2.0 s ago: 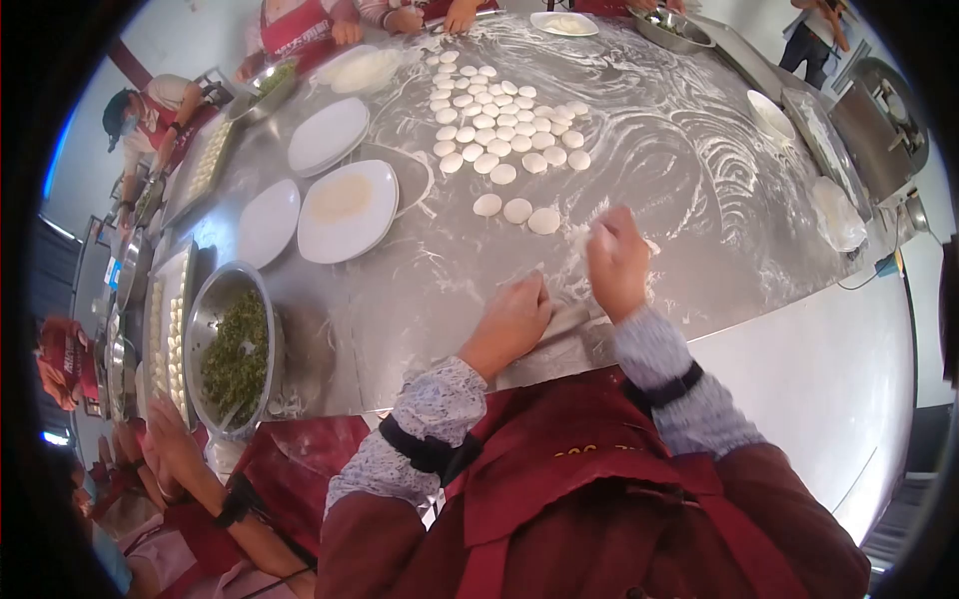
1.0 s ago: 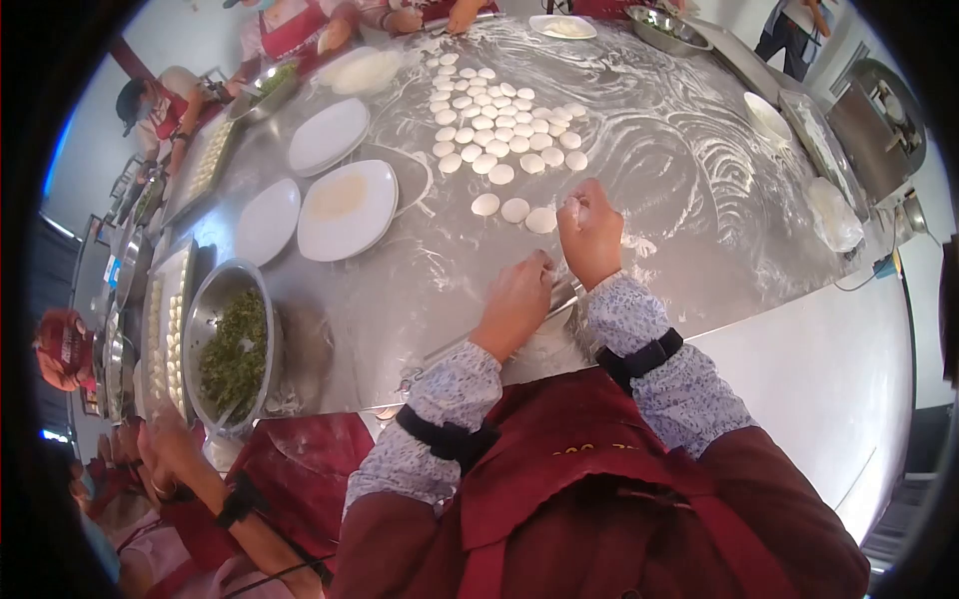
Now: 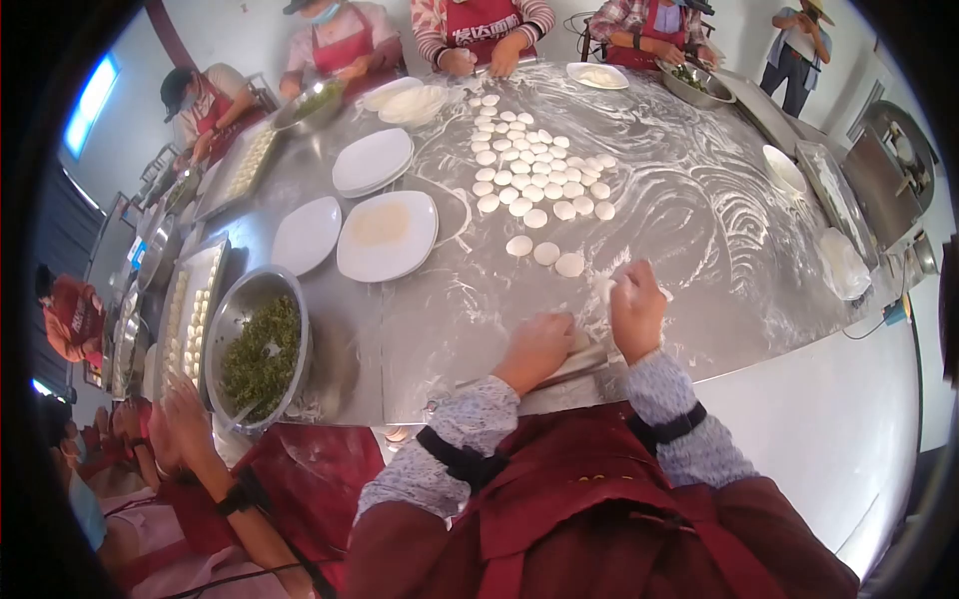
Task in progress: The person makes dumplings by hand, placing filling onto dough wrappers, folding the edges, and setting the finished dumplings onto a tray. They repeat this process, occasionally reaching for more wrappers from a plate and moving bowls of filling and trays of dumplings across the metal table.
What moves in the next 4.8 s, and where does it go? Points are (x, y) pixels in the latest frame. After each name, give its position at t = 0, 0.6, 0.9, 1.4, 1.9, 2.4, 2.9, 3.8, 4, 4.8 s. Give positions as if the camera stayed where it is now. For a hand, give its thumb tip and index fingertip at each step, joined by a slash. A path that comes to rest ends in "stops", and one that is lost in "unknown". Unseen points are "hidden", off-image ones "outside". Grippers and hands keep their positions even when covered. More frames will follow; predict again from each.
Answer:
steel rolling pin with handle: (557, 370) (549, 383) (557, 366) (551, 376) (544, 376) (535, 391) (550, 389) (556, 388) (556, 389) (564, 351)
round dough wrapper: (578, 341) (567, 348) (576, 336) (575, 344) (569, 343) (377, 239) (382, 227) stops
round dough wrapper: (607, 292) (607, 292) (607, 292) (607, 292) (607, 292) (607, 292) (607, 292) (571, 349) (568, 354) (579, 332)
left hand: (566, 330)/(565, 326) (562, 333)/(560, 326) (565, 326)/(559, 323) (565, 335)/(561, 330) (562, 332)/(559, 329) (383, 247)/(377, 238) (537, 309)/(546, 292) (573, 342)/(571, 336) (566, 348)/(563, 339) (568, 320)/(560, 321)
right hand: (621, 280)/(622, 276) (627, 291)/(630, 287) (615, 277)/(619, 270) (623, 282)/(624, 278) (623, 284)/(624, 280) (635, 304)/(631, 301) (636, 304)/(635, 300) (631, 300)/(631, 294) (630, 299)/(629, 295) (603, 260)/(606, 254)

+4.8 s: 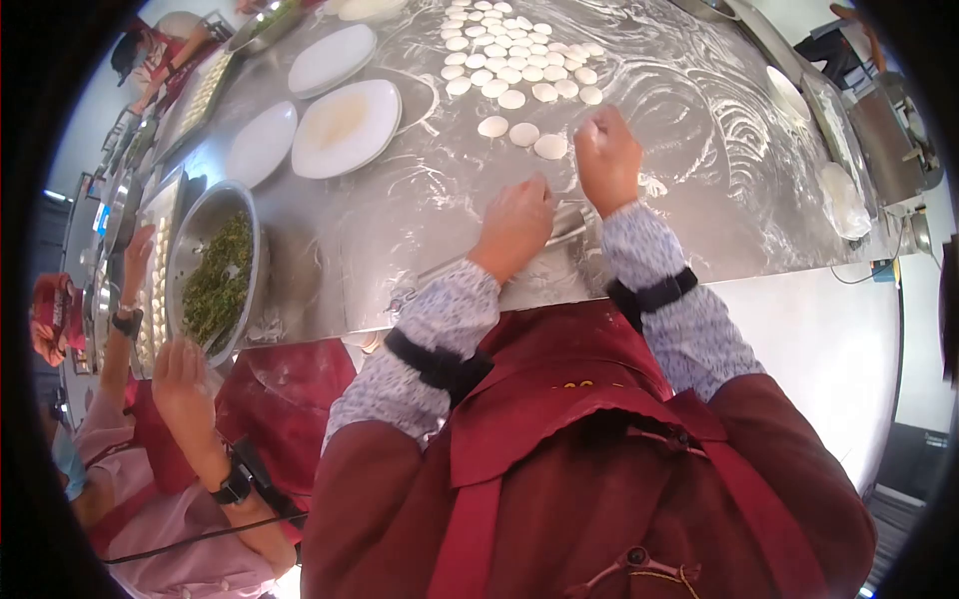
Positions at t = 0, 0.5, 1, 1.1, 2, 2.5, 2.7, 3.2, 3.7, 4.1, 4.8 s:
steel rolling pin with handle: (545, 240) (548, 222) (515, 270) (512, 275) (529, 280) (539, 284) (548, 240) (569, 223) (552, 242) (554, 245) (525, 284)
round dough wrapper: (562, 219) (562, 213) (563, 202) (563, 202) (554, 225) (551, 232) (563, 217) hidden hidden hidden (551, 242)
left hand: (550, 204)/(541, 206) (548, 201)/(542, 198) (521, 365)/(576, 313) unknown
right hand: (590, 138)/(594, 132) (580, 121)/(585, 118) (625, 172)/(624, 168) (624, 174)/(623, 171) (618, 169)/(620, 165) (634, 189)/(632, 183) (595, 142)/(598, 135) (584, 131)/(590, 123) (599, 148)/(603, 141) (598, 140)/(599, 135) (625, 182)/(627, 177)

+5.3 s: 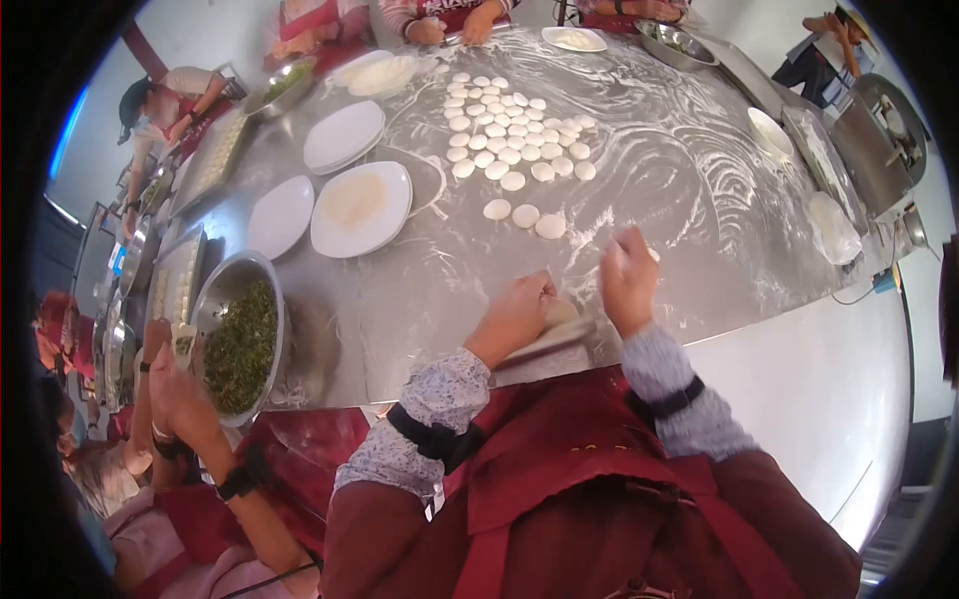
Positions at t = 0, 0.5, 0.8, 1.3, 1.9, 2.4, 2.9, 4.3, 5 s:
steel rolling pin with handle: (539, 344) (544, 336) (526, 358) (532, 349) (539, 361) (544, 338) (539, 353) (538, 350) (556, 320)
round dough wrapper: (559, 313) (560, 303) (545, 317) (355, 200) stops
round dough wrapper: (550, 226) (550, 226) (550, 226) (550, 226) (544, 308) (552, 311) (554, 316) (560, 317) (567, 306)
left hand: (550, 294)/(549, 290) (551, 293)/(552, 288) (535, 293)/(532, 280) (523, 217)/(533, 193) (547, 307)/(545, 296) (551, 291)/(546, 286) (545, 297)/(542, 293) (546, 299)/(542, 301) (559, 285)/(558, 283)
right hand: (608, 246)/(609, 242) (604, 237)/(604, 233) (619, 262)/(619, 258) (613, 251)/(613, 247) (623, 267)/(621, 262) (604, 239)/(606, 236) (612, 253)/(613, 248) (613, 254)/(617, 249) (591, 222)/(595, 217)

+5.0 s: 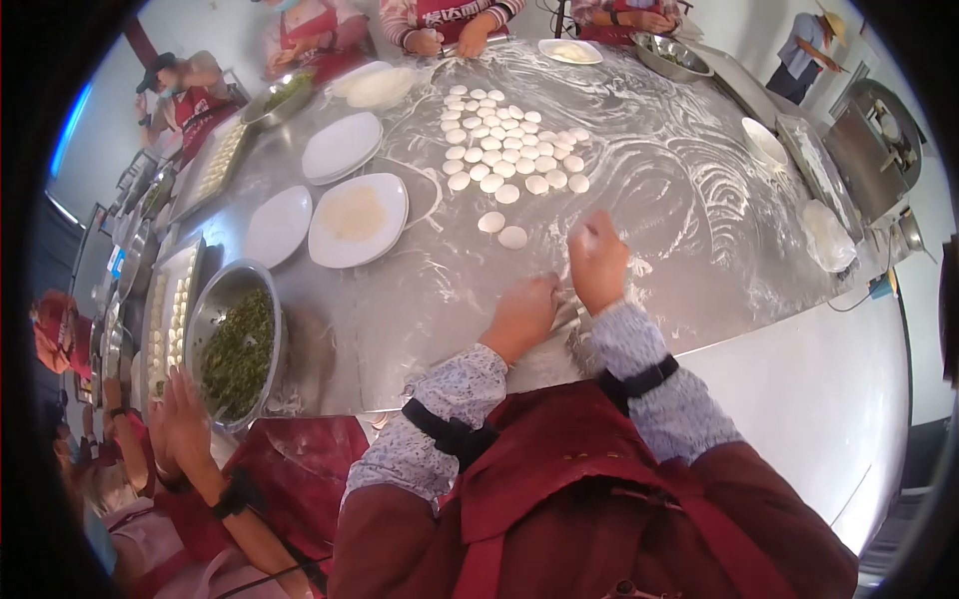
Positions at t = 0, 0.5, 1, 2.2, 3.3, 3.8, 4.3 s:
steel rolling pin with handle: (548, 331) (544, 340) (539, 347) (511, 369) (536, 357) (541, 339) (547, 325)
round dough wrapper: (559, 318) (563, 310) (555, 315) (408, 227) (356, 213) stops
round dough wrapper: (512, 237) (512, 237) (512, 237) (512, 237) (547, 325) (552, 317) (557, 306)
left hand: (551, 297)/(550, 295) (548, 302)/(549, 299) (544, 306)/(544, 304) (395, 229)/(390, 207) (549, 318)/(545, 311) (544, 306)/(539, 304) (548, 301)/(543, 298)
right hand: (582, 234)/(586, 229) (593, 247)/(597, 244) (596, 253)/(600, 250) (610, 276)/(609, 274) (604, 259)/(604, 256) (592, 245)/(595, 242) (580, 235)/(584, 228)

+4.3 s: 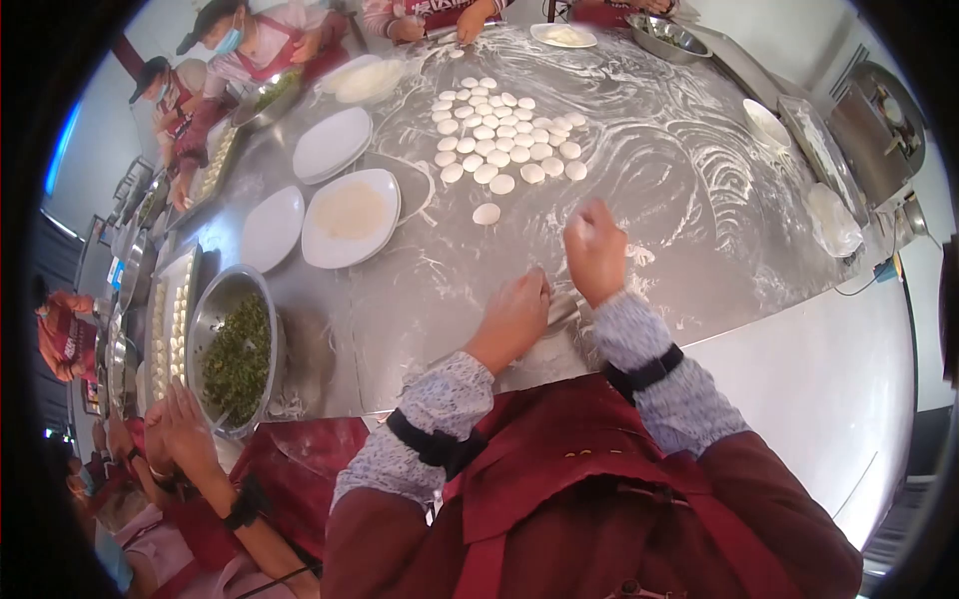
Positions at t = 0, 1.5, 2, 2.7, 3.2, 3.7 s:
steel rolling pin with handle: (545, 320) (552, 326) (543, 339) (536, 348) (511, 370) (528, 358)
round dough wrapper: (556, 299) hidden (564, 305) (550, 316) (481, 267) (348, 210)
left hand: (546, 295)/(542, 292) (549, 291)/(550, 289) (548, 297)/(548, 293) (542, 304)/(541, 300) (433, 243)/(431, 228) (494, 232)/(499, 219)
right hand: (577, 226)/(582, 219) (587, 232)/(589, 228) (594, 241)/(597, 236) (601, 251)/(603, 246) (615, 273)/(615, 270) (608, 262)/(609, 259)

